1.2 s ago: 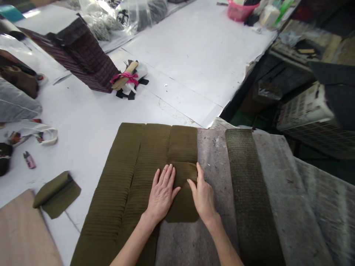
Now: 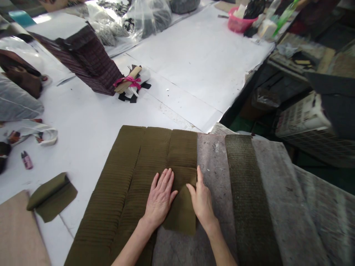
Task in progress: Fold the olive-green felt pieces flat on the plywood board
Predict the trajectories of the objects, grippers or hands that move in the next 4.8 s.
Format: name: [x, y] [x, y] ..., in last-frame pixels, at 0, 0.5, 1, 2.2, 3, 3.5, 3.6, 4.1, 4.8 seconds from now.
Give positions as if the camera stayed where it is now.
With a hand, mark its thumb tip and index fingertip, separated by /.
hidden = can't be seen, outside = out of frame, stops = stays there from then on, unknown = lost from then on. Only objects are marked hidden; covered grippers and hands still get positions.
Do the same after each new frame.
left hand: [175, 189]/[175, 173] [173, 188]/[175, 172] [172, 188]/[174, 173] [179, 183]/[179, 168] unknown
right hand: [191, 182]/[199, 166] [189, 192]/[201, 178] [189, 192]/[201, 176] [186, 180]/[188, 165] unknown

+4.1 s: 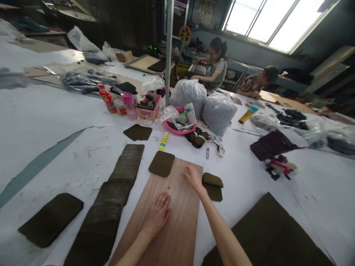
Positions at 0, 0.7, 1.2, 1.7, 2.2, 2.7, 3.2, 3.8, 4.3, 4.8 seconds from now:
olive-green rounded felt pieces: [162, 163] [160, 163] [173, 177] [154, 229] [144, 244] [150, 261] outside outside outside outside
olive-green rounded felt pieces: [162, 164] [160, 164] [172, 178] [152, 231] [142, 247] [148, 265] outside outside outside outside
left hand: [166, 207]/[170, 197] [166, 208]/[171, 197] [159, 198]/[159, 190] [140, 231]/[152, 215] [139, 238]/[147, 226] [145, 258]/[154, 245] outside/[166, 264] outside/[170, 265] outside/[170, 263] outside/[171, 264]
right hand: [187, 172]/[186, 166] [166, 156]/[170, 157] [174, 177]/[180, 172] [160, 218]/[168, 206] [149, 240]/[152, 228] [158, 260]/[166, 241] outside/[173, 262] outside/[175, 258] outside/[174, 263] outside/[180, 255]

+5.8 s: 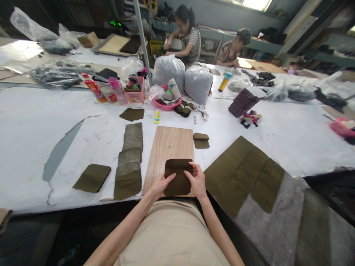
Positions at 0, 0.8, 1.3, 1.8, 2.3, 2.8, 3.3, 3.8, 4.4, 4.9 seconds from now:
olive-green rounded felt pieces: [179, 177] [177, 176] [177, 176] [178, 178] [176, 178] [172, 170] [154, 165] [153, 167] stops
olive-green rounded felt pieces: [179, 177] [177, 176] [177, 176] [178, 176] [176, 178] [171, 183] [176, 177] [174, 175] stops
left hand: [176, 174]/[178, 171] [175, 173]/[176, 171] [175, 175]/[177, 173] [175, 175]/[176, 173] [173, 173]/[176, 170] [159, 165]/[173, 172] [149, 162]/[152, 160] [148, 163]/[151, 162] stops
right hand: [186, 171]/[189, 164] [184, 174]/[186, 166] [184, 173]/[188, 168] [183, 177]/[187, 176] [181, 180]/[181, 178] [178, 177]/[179, 177] [181, 172]/[182, 169] [178, 170]/[180, 165] [149, 182]/[146, 175] [149, 184]/[147, 181]

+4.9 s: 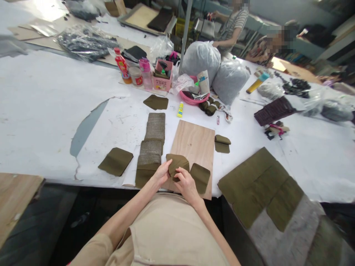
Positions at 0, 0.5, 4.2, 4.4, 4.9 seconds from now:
olive-green rounded felt pieces: [178, 166] [177, 166] [179, 158] [183, 155] [191, 165]
left hand: [173, 160]/[175, 160] [169, 157]/[176, 159] [173, 154]/[175, 154] [177, 152]/[178, 151] [190, 158]/[191, 157]
right hand: [176, 181]/[174, 178] [184, 168]/[182, 169] [178, 117]/[178, 117] [197, 142]/[190, 146] [199, 160]/[196, 159]

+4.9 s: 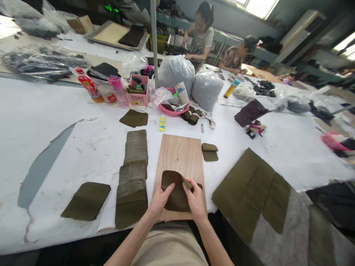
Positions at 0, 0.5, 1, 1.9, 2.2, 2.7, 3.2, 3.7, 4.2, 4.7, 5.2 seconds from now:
olive-green rounded felt pieces: [176, 191] [183, 196] [195, 200] [201, 202] [197, 202] [199, 204] [199, 204] [198, 204] [204, 216] [200, 213] [201, 213]
left hand: [174, 184]/[176, 180] [182, 193]/[182, 189] [197, 196]/[196, 193] [201, 202]/[198, 198] [198, 200]/[197, 198] [198, 203]/[196, 197] [194, 203]/[193, 194] [196, 202]/[194, 198] [198, 209]/[197, 198] [196, 212]/[195, 199] [200, 206]/[198, 203]
right hand: [184, 184]/[181, 182] [191, 188]/[186, 186] [205, 197]/[202, 192] [209, 199]/[205, 195] [207, 199]/[203, 196] [203, 200]/[199, 195] [204, 199]/[199, 192] [203, 203]/[201, 194] [219, 203]/[215, 194] [219, 186]/[216, 177] [209, 211]/[206, 204]

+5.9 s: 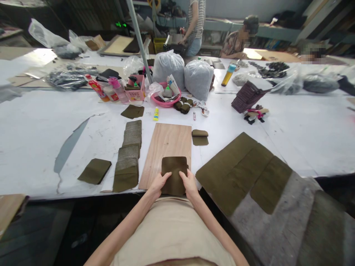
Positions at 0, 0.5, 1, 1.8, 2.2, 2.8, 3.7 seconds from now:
olive-green rounded felt pieces: [174, 175] [175, 175] [179, 175] stops
left hand: [173, 172]/[174, 171] [172, 173]/[173, 172] [172, 176]/[174, 169] [175, 174]/[178, 167] [178, 175]/[179, 168] [179, 176]/[179, 170] [179, 173]/[177, 165]

